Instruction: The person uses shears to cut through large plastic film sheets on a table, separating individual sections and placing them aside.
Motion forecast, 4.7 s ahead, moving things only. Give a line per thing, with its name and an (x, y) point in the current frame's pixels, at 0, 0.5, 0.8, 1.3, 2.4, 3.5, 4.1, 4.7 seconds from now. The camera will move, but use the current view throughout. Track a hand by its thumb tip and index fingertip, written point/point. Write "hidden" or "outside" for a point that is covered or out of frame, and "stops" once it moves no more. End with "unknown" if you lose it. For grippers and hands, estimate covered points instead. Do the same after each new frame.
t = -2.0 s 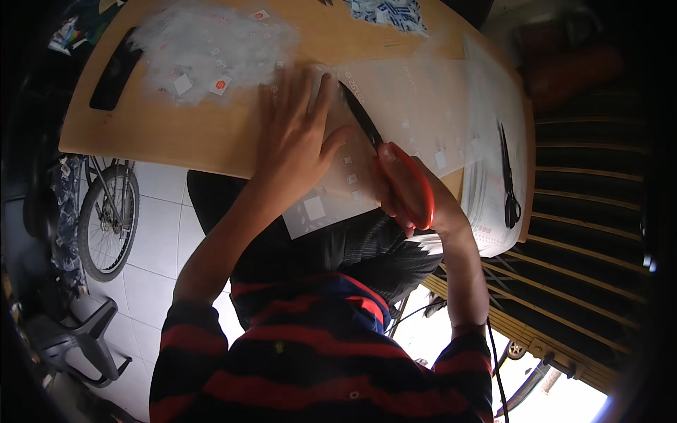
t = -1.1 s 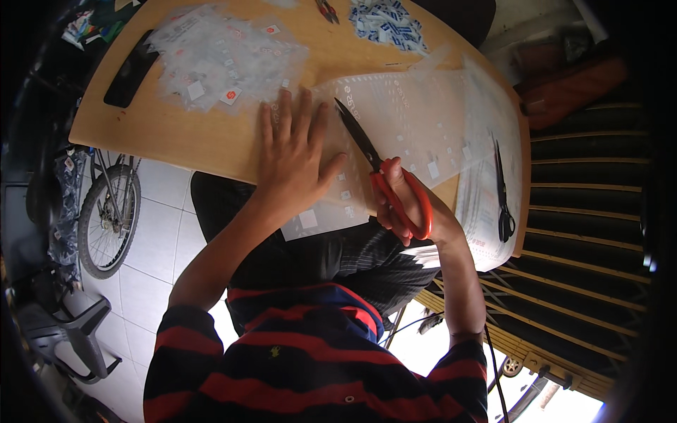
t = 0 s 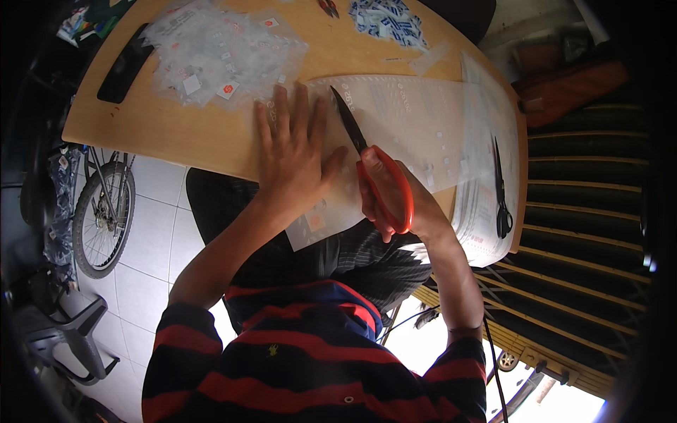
red-handled shears: (370, 163) (368, 153) (363, 135) (359, 106) (418, 268) (401, 256) (402, 251) (397, 250)
long translucent printed film sheet: (407, 128) (408, 128) (411, 127) (422, 90) stops
film piece with white square and icons: hidden hidden hidden (305, 185) (397, 147) (395, 148) (390, 160) (386, 160)
right hand: (371, 143)/(368, 194) (367, 130)/(364, 181) (356, 116)/(357, 167) (356, 88)/(348, 142) (439, 299)/(395, 277) (399, 276)/(389, 277) (409, 265)/(383, 269) (402, 262)/(378, 269)

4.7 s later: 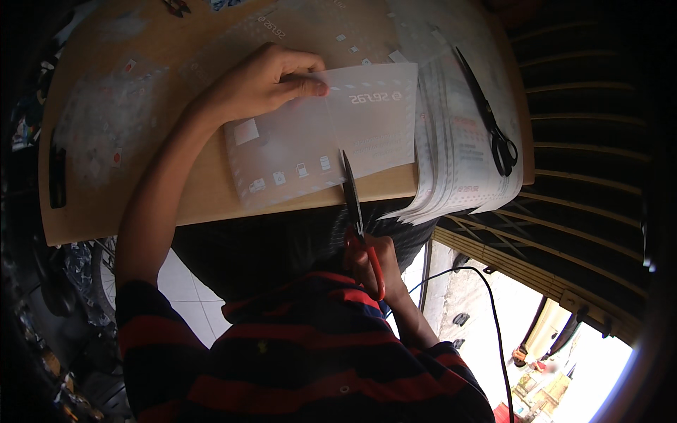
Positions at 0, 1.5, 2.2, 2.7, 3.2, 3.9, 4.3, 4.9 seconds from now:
red-handled shears: (361, 233) (360, 226) (359, 222) (358, 216) (358, 214) stops
film piece with white square and icons: (299, 137) (303, 146) (302, 147) (300, 150) (300, 149) (298, 155) (299, 160) (297, 172)
left hand: (329, 96)/(316, 94) (336, 105)/(321, 98) (339, 109)/(325, 102) (341, 105)/(325, 106) (336, 94)/(325, 96) (337, 102)/(326, 102) (344, 107)/(331, 107) (350, 113)/(325, 114)
right hand: (359, 253)/(350, 256) (358, 244)/(350, 253) (343, 242)/(347, 244) (340, 238)/(347, 242) (342, 233)/(348, 241) (342, 231)/(351, 238) (339, 227)/(347, 238) (343, 222)/(346, 238)

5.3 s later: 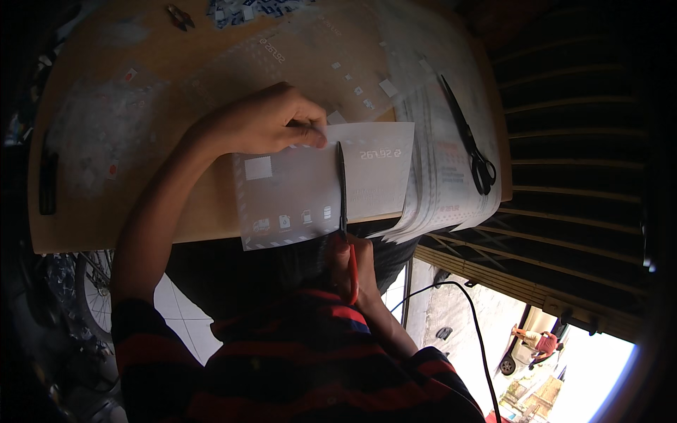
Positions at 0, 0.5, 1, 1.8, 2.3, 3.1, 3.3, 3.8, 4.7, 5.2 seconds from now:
red-handled shears: (346, 231) (346, 231) (348, 229) (354, 227) (347, 223) (430, 207) (403, 223) (364, 265) (364, 241) (364, 240)
film piece with white square and icons: (288, 190) (288, 198) (289, 198) (287, 201) (260, 197) (335, 173) (331, 162) (314, 141) (314, 151) (312, 148)
left hand: (321, 146)/(311, 144) (323, 159)/(308, 153) (322, 159)/(307, 154) (328, 165)/(322, 161) (310, 158)/(297, 147) (350, 167)/(349, 149) (327, 139)/(324, 130) (330, 140)/(319, 107) (334, 147)/(315, 111) (332, 146)/(313, 110)
right hand: (340, 245)/(334, 257) (341, 245)/(334, 263) (357, 250)/(340, 272) (355, 244)/(340, 254) (327, 240)/(335, 250) (374, 201)/(380, 205) (373, 236)/(366, 227) (355, 283)/(348, 276) (346, 256)/(346, 259) (349, 263)/(350, 270)

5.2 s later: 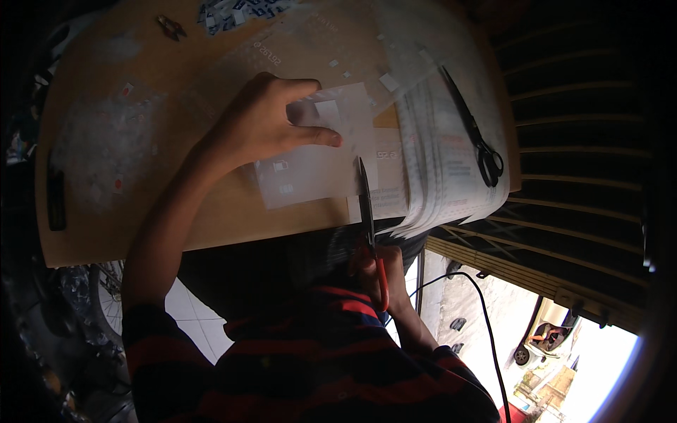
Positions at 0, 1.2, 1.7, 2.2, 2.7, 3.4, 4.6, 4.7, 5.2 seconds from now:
red-handled shears: (371, 238) (383, 224) (384, 219) (384, 216) (394, 194) (410, 245) (363, 266) (358, 267) (346, 277)
film piece with white square and icons: (313, 150) (323, 168) (323, 176) (318, 180) (303, 170) (115, 130) (105, 142) stops
film piece with orange logo: (383, 174) (383, 174) (383, 174) (383, 174) (383, 174) (383, 174) (295, 191) (269, 200) (269, 224)
left hand: (334, 147)/(313, 111) (341, 168)/(321, 127) (345, 178)/(316, 135) (345, 182)/(312, 138) (334, 148)/(307, 122) (142, 133)/(119, 103) (217, 219)/(213, 200) (205, 236)/(201, 220) (210, 255)/(201, 242)
right hand: (356, 263)/(359, 268) (371, 249)/(368, 255) (376, 246)/(370, 253) (364, 240)/(371, 245) (391, 211)/(378, 230) (411, 284)/(392, 270) (375, 305)/(341, 276) (362, 305)/(338, 281) (332, 305)/(337, 294)

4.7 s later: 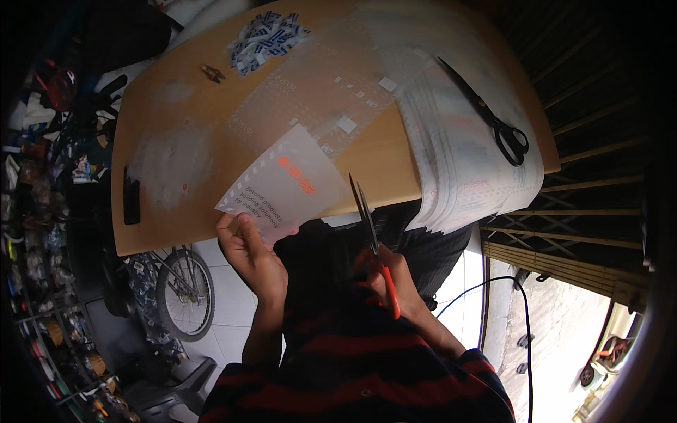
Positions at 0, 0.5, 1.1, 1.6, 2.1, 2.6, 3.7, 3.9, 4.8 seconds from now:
red-handled shears: (376, 250) (368, 262) (369, 260) (368, 260) (364, 253) (367, 254) (369, 168) (379, 174) (424, 212)
long translucent printed film sheet: (323, 87) (323, 87) (323, 87) (323, 87) (323, 87) (323, 87) (323, 87) (323, 87) (332, 98)
film piece with orange logo: (284, 185) (288, 206) (293, 196) (289, 195) (283, 181) (289, 188) (269, 190) (196, 152) (185, 157)
left hand: (243, 217)/(243, 207) (248, 235)/(243, 226) (263, 235)/(266, 205) (300, 234)/(299, 208) (325, 209)/(316, 202) (334, 219)/(325, 210) (303, 219)/(298, 209) (192, 172)/(198, 176) (369, 177)/(363, 151)
right hand: (369, 279)/(364, 268) (350, 284)/(364, 280) (355, 281)/(363, 285) (349, 281)/(362, 282) (348, 277)/(363, 272) (353, 277)/(363, 275) (375, 164)/(364, 212) (394, 166)/(373, 217) (431, 217)/(401, 247)

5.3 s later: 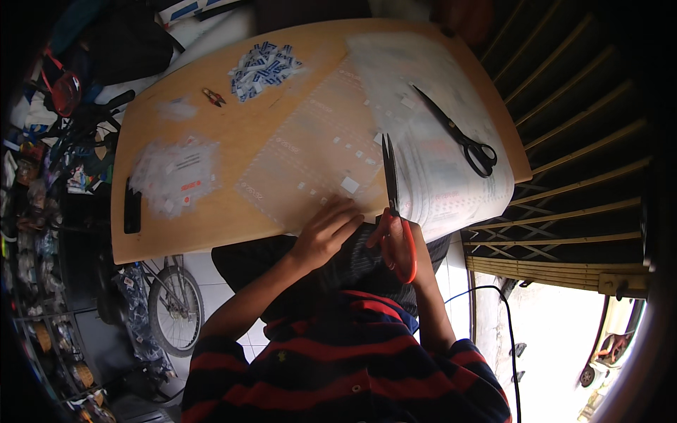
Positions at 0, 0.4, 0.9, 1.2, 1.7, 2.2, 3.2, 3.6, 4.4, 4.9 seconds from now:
red-handled shears: (395, 211) (401, 216) (400, 217) (408, 217) (403, 243) (396, 266) (363, 253) (365, 244) (365, 244) (357, 235)
long translucent printed film sheet: (323, 150) (321, 149) (323, 154) (315, 160) (315, 160) (312, 149) (302, 137) stops
thin film offcut strip: hidden hidden (367, 224) (302, 137) (172, 107) (174, 113) stops
left hand: (347, 224)/(357, 215) (348, 213)/(355, 200) (351, 227)/(366, 217) (293, 146)/(292, 138) (198, 109)/(193, 96) (300, 165)/(296, 131) (318, 203)/(325, 152) (319, 196)/(324, 151) (314, 203)/(325, 152) (318, 199)/(324, 148)
right hand: (395, 214)/(376, 244) (399, 218)/(381, 248) (396, 218)/(381, 249) (407, 218)/(386, 247) (407, 249)/(386, 272) (384, 274)/(392, 285) (356, 261)/(361, 276) (361, 253)/(365, 272) (359, 257)/(365, 267) (351, 247)/(357, 259)

